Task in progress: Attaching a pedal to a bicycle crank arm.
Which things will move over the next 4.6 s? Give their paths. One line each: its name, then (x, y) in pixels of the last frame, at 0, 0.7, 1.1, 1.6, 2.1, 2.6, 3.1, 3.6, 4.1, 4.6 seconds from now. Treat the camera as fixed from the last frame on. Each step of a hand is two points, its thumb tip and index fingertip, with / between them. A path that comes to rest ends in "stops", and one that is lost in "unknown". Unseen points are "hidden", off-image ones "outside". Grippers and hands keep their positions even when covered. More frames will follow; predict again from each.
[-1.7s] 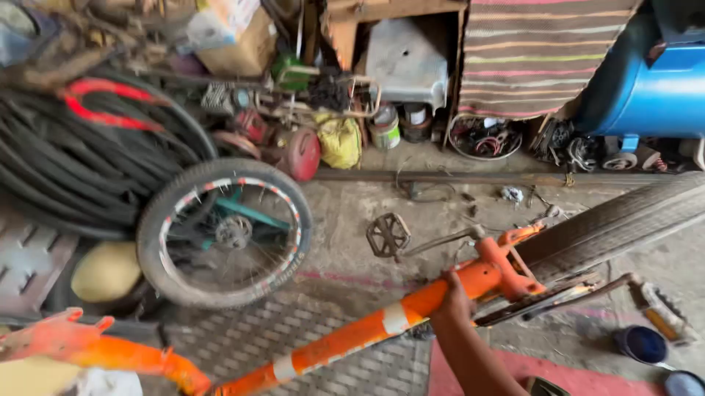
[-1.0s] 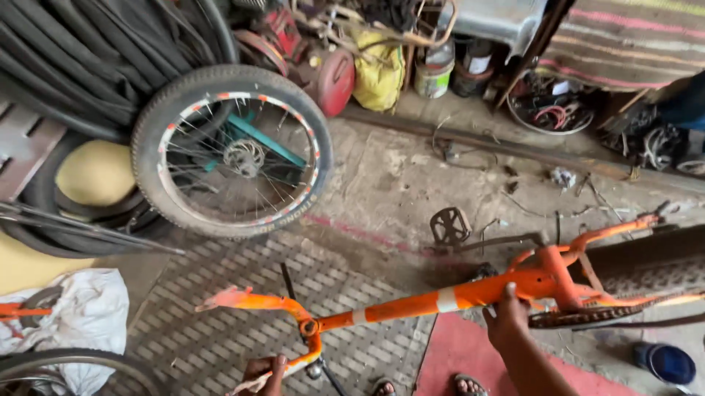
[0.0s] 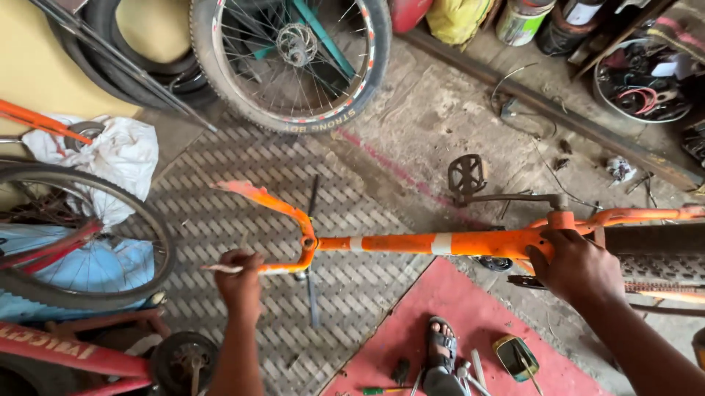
orange and white bicycle: (496, 243) (480, 250) (475, 251) (480, 256) (492, 239) (496, 232) (499, 252) (494, 233) (473, 266) (473, 266)
metal-handled hammer: (474, 382) (474, 382) (474, 382) (474, 382) (474, 382) (474, 382) (476, 389) outside outside (465, 385)
left hand: (252, 257)/(245, 260) (253, 264)/(247, 275) (247, 263)/(241, 268) (238, 265)/(233, 267) (237, 252)/(231, 253) (332, 281)/(316, 274) (466, 267)/(447, 245) (462, 269)/(447, 258) (451, 305)/(442, 302) outside
right hand: (526, 250)/(541, 235) (490, 256)/(516, 226) (478, 263)/(505, 239) (469, 262)/(491, 240) (511, 263)/(522, 247) (528, 256)/(539, 249) (535, 279)/(559, 265) (528, 362)/(537, 352) outside/(482, 381) (476, 394)/(480, 372)

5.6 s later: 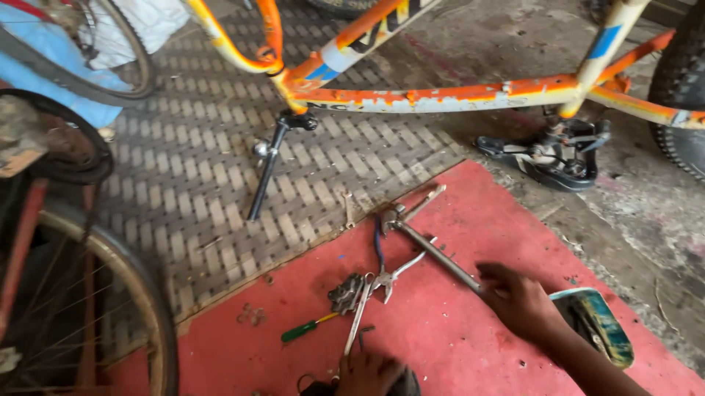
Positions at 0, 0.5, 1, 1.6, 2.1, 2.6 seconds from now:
green and yellow screwdriver: (308, 327) (308, 327) (308, 327) (304, 319) (325, 280) hidden
long ring spanner: (357, 316) (357, 316) (357, 316) (354, 251) (352, 241) hidden
metal brake caliper: (347, 294) (347, 294) (347, 294) (339, 244) (336, 226) hidden
black hex key: (363, 337) (363, 337) (358, 383) (352, 327) (348, 285) hidden
open oil tin with brush: (595, 326) (595, 326) (595, 326) (570, 322) (564, 294) (623, 213)
right hand: (484, 287)/(481, 263) (450, 315)/(445, 292) (453, 331)/(448, 304) (582, 302)/(590, 287) (597, 303)/(599, 303) outside

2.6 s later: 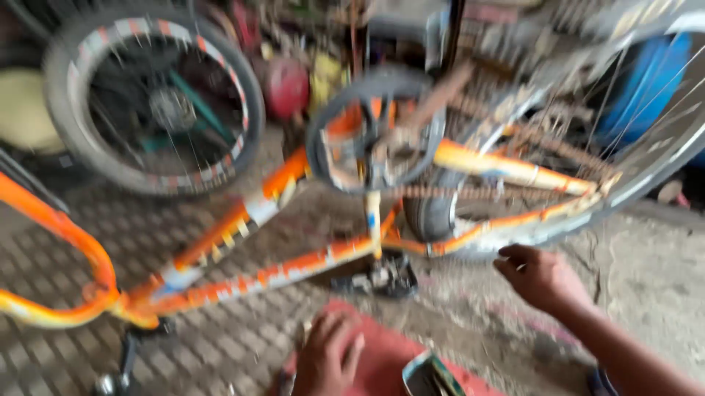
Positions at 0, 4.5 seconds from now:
orange and white bicycle: (369, 198) (352, 188)
left hand: (347, 329)/(334, 306) (18, 156)/outside
right hand: (499, 266)/(505, 256) (409, 106)/(411, 103)

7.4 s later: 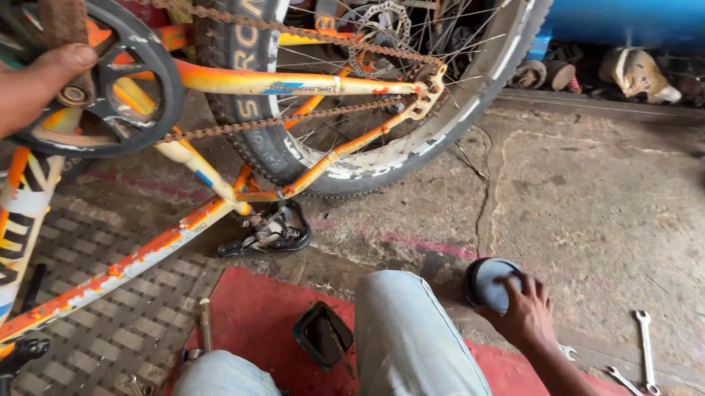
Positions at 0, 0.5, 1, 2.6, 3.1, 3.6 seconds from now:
orange and white bicycle: (182, 143) (193, 144) (197, 137) (167, 120) (196, 172) (195, 167)
left hand: (77, 57)/(86, 65) (132, 79)/outside (143, 79)/outside outside (224, 232)/(209, 242) (210, 229)/(205, 231)

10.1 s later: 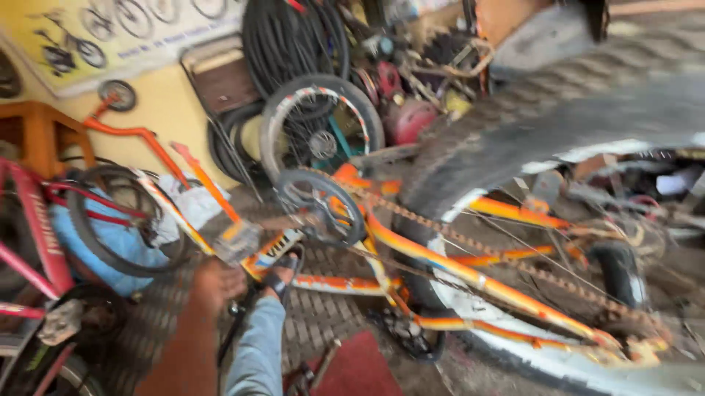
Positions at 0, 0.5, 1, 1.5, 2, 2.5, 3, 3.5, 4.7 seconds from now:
orange and white bicycle: (369, 247) (364, 257) (353, 254) (335, 255) (328, 250) (324, 246) (328, 247) (319, 248) (331, 249)
left hand: (217, 254)/(230, 258) (231, 235)/(233, 239) (260, 250)/(242, 236) (260, 230)/(248, 223) (297, 264)/(296, 245) (280, 209)/(266, 189) (338, 192)/(337, 178) (317, 196)/(317, 197) (306, 195)/(318, 194)

